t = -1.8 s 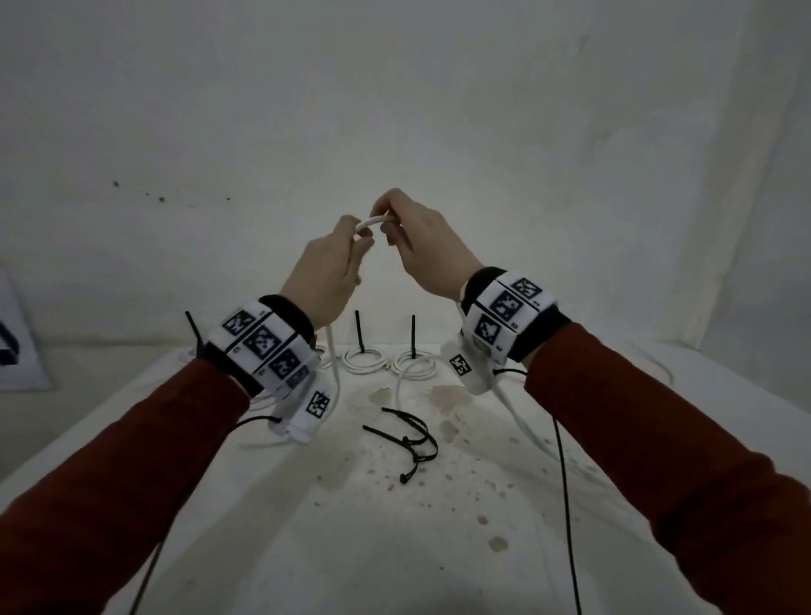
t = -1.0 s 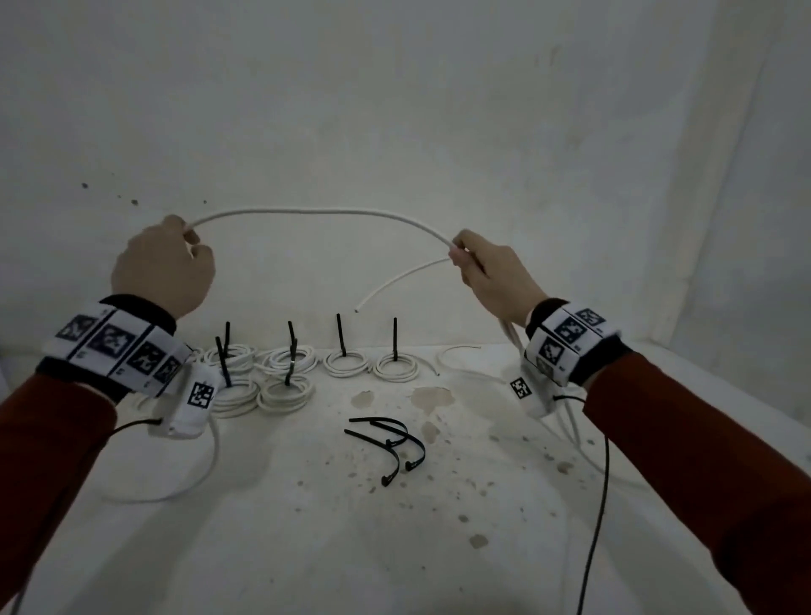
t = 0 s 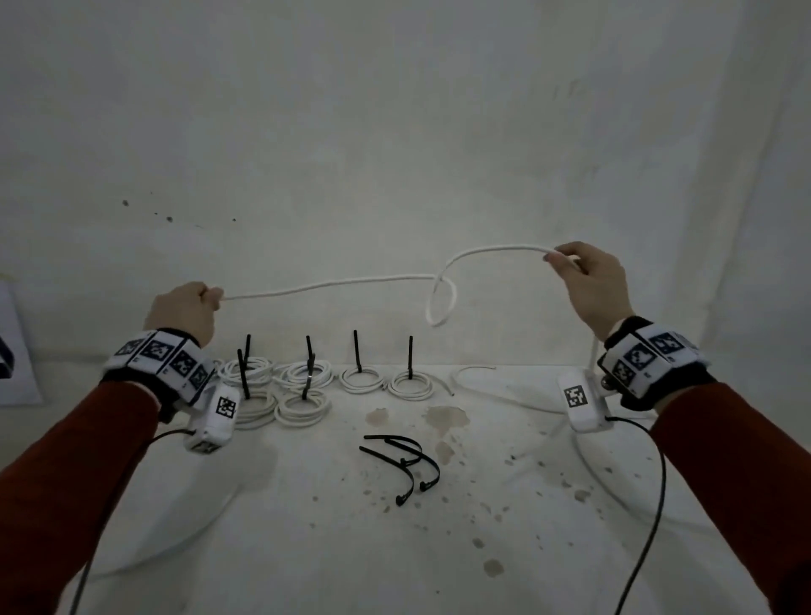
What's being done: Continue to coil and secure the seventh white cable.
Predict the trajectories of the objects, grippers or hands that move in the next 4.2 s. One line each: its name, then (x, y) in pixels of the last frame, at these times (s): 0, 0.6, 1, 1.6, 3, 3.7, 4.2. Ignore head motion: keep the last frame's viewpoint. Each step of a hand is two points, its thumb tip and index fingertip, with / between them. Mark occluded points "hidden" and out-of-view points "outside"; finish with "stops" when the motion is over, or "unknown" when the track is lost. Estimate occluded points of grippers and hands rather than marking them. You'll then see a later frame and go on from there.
white cable: (399, 278) (415, 315) (384, 345) (191, 474) (400, 373) (333, 294) (379, 215)
left hand: (215, 288)/(208, 313) (187, 342)/(177, 370) (228, 379)/(210, 388) (287, 262)/(289, 286) (331, 384)/(370, 372) (296, 287)/(290, 294) (264, 285)/(276, 303)
right hand: (548, 252)/(546, 260) (634, 270)/(629, 279) (488, 242)/(487, 259) (315, 273)/(318, 284) (450, 268)/(454, 266) (387, 315)/(392, 354) (468, 197)/(463, 212)

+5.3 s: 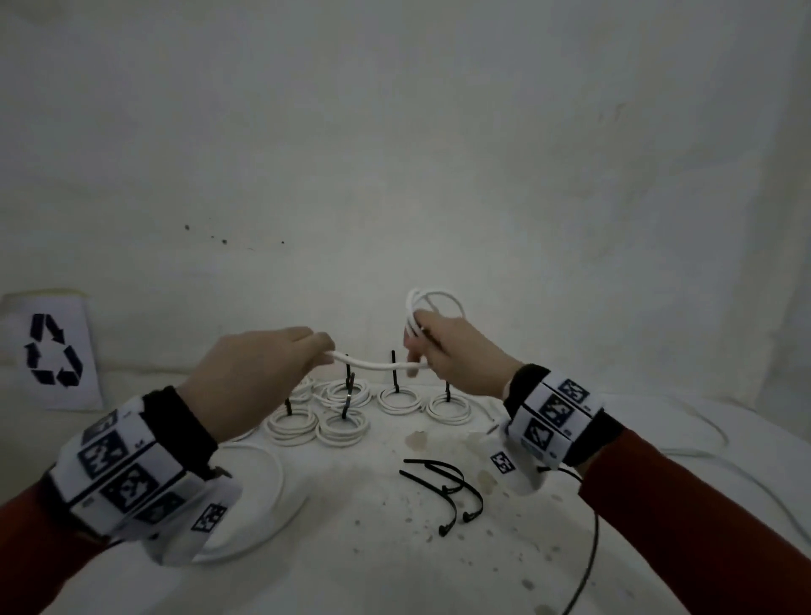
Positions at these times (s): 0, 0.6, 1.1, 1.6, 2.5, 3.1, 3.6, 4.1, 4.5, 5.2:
white cable: (387, 365) (382, 319) (393, 320) (471, 278) (411, 350) (384, 321) (389, 345) (478, 306) (539, 266) (438, 362)
left hand: (328, 366)/(323, 361) (384, 376)/(388, 349) (372, 336)/(378, 360) (338, 329)/(337, 357) (359, 356)/(355, 355) (374, 347)/(378, 348) (392, 349)/(386, 362) (362, 333)/(349, 359) (335, 343)/(331, 348) (336, 328)/(331, 329)
right hand: (410, 336)/(413, 349) (408, 310)/(408, 359) (427, 326)/(418, 356) (527, 279)/(521, 300) (409, 370)/(413, 402) (402, 321)/(390, 343) (409, 334)/(426, 382) (526, 291)/(546, 326) (619, 237)/(612, 250) (427, 369)/(442, 416)

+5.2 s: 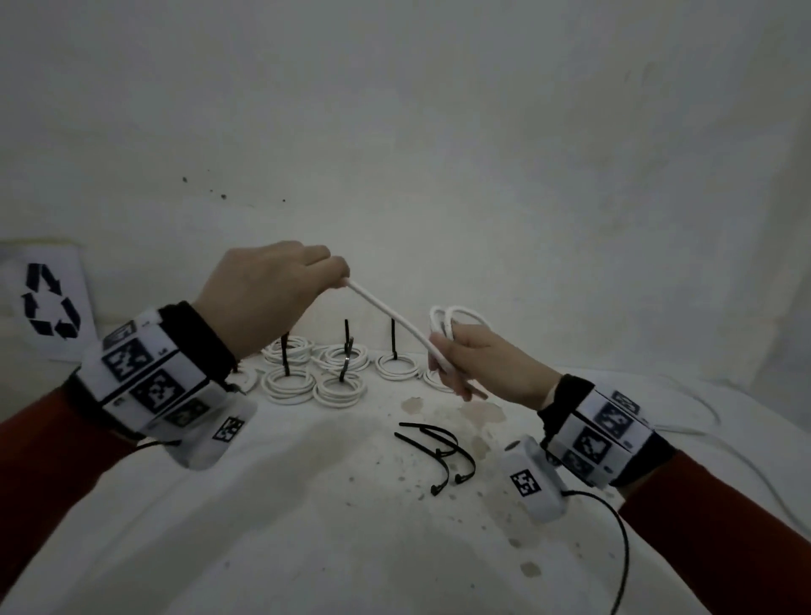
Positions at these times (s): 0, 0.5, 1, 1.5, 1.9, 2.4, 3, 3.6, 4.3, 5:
white cable: (441, 323) (409, 290) (415, 284) (426, 287) (420, 285) (429, 271) (521, 205) (483, 251) (461, 281) (443, 316)
left hand: (337, 283)/(332, 284) (411, 305)/(399, 279) (408, 297)/(400, 315) (408, 252)/(412, 309) (409, 260)/(414, 304) (423, 260)/(426, 295) (362, 293)/(376, 290) (359, 347)/(395, 333) (375, 278)/(399, 258) (390, 337)/(390, 362)
right hand: (428, 330)/(442, 378) (460, 242)/(459, 320) (424, 292)/(421, 299) (467, 249)/(458, 320) (444, 277)/(442, 316) (452, 259)/(473, 297) (599, 181)/(602, 192) (453, 261)/(445, 289) (521, 252)/(522, 318) (435, 276)/(436, 289)

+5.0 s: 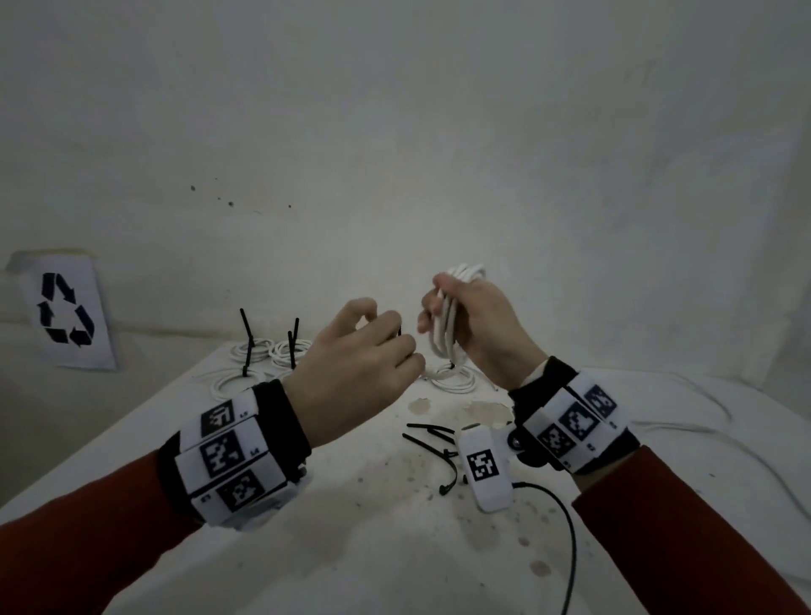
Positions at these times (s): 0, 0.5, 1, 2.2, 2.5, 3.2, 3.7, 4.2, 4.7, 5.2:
white cable: (447, 317) (428, 371) (418, 362) (426, 430) (423, 410) (421, 421) (404, 416) (392, 395) (411, 395) (433, 407)
black zip tie: (441, 429) (441, 429) (441, 429) (441, 429) (441, 429) (441, 429) (445, 439) (423, 360) (411, 351) (431, 338)
left hand: (395, 339)/(397, 364) (396, 342)/(403, 350) (428, 366)/(417, 326) (424, 332)/(416, 355) (403, 327)/(415, 339) (409, 344)/(413, 355) (391, 357)/(387, 369) (376, 342)/(373, 356) (407, 332)/(401, 344) (426, 339)/(424, 353)
right hand: (439, 278)/(441, 291) (403, 330)/(402, 366) (434, 311)/(435, 386) (436, 318)/(451, 357) (437, 324)/(443, 343) (427, 351)/(435, 356) (450, 451)/(443, 447) (448, 373)/(444, 368) (430, 367)/(426, 361) (435, 352)/(433, 346)

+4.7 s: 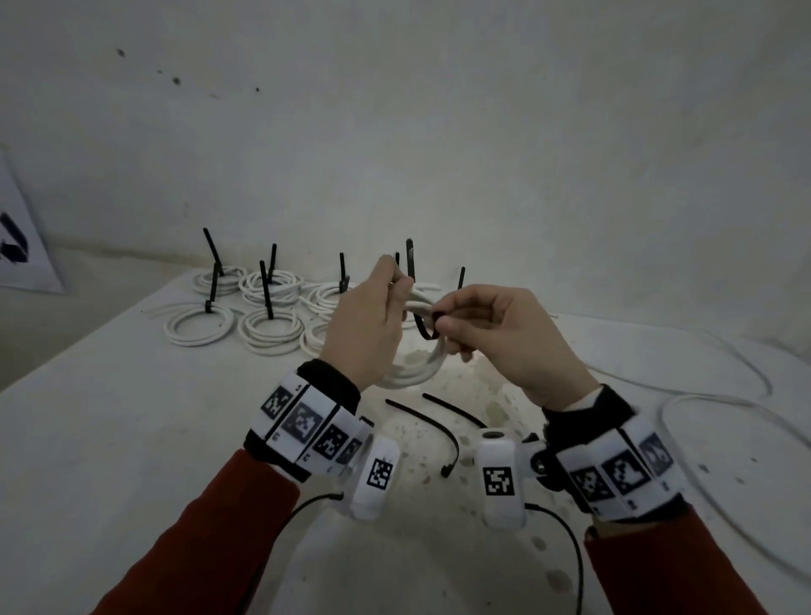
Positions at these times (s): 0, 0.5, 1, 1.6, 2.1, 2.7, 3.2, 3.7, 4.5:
white cable: (412, 361) (440, 380) (450, 383) (461, 389) (457, 364) (460, 369) (460, 366) (455, 372) (448, 364)
black zip tie: (418, 311) (446, 295) (470, 306) (484, 307) (450, 285) (461, 289) (461, 280) (467, 308) (474, 309)
left hand: (410, 275)/(402, 291) (436, 287)/(433, 306) (454, 299)/(439, 320) (472, 312)/(449, 326) (438, 282)/(421, 298) (448, 284)/(432, 298) (446, 282)/(430, 295) (456, 297)/(443, 311) (473, 307)/(447, 316)
right hand: (439, 326)/(435, 317) (447, 305)/(446, 298) (468, 296)/(466, 292) (489, 267)/(482, 246) (480, 295)/(485, 287) (484, 294)/(477, 283) (486, 284)/(483, 272) (485, 277)/(482, 283) (492, 279)/(505, 265)

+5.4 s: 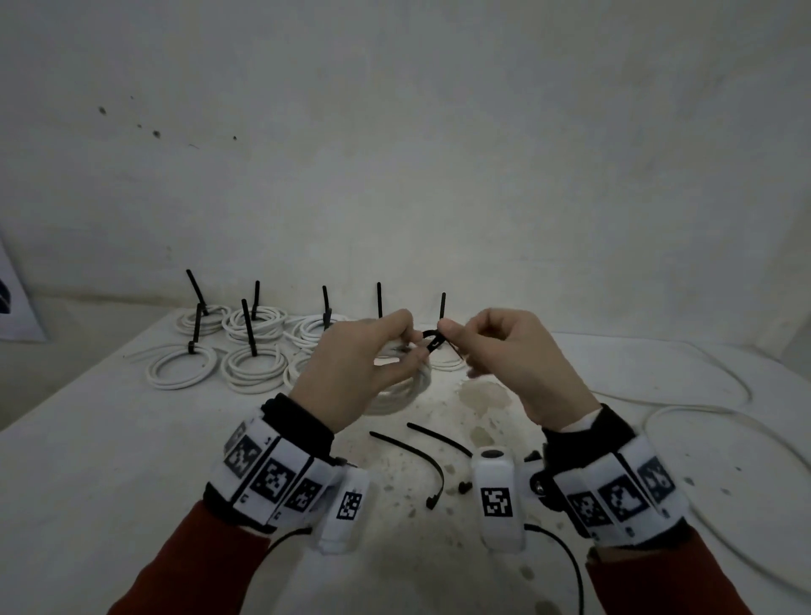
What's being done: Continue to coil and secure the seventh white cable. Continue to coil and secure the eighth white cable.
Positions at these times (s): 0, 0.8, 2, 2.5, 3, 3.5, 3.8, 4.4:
white cable: (403, 387) (391, 366) (393, 312) (396, 397) (386, 378) (412, 405) stops
black zip tie: (432, 339) (410, 326) (415, 329) (397, 338) (386, 341) (394, 347) stops
white cable: (659, 416) (659, 416) (659, 416) (659, 416) (659, 416) (659, 416) (720, 480) outside
left hand: (432, 349)/(412, 347) (400, 317)/(396, 342) (398, 336)/(407, 319) (371, 340)/(379, 353) (381, 381)/(360, 376) (435, 352)/(434, 350) (557, 397)/(562, 384) (559, 278)/(553, 304)
right hand: (438, 323)/(459, 344) (414, 344)/(398, 337) (421, 322)/(397, 349) (416, 376)/(419, 357) (394, 364)/(410, 359) (532, 402)/(552, 382) (679, 511)/(714, 517) (684, 346)/(677, 385)

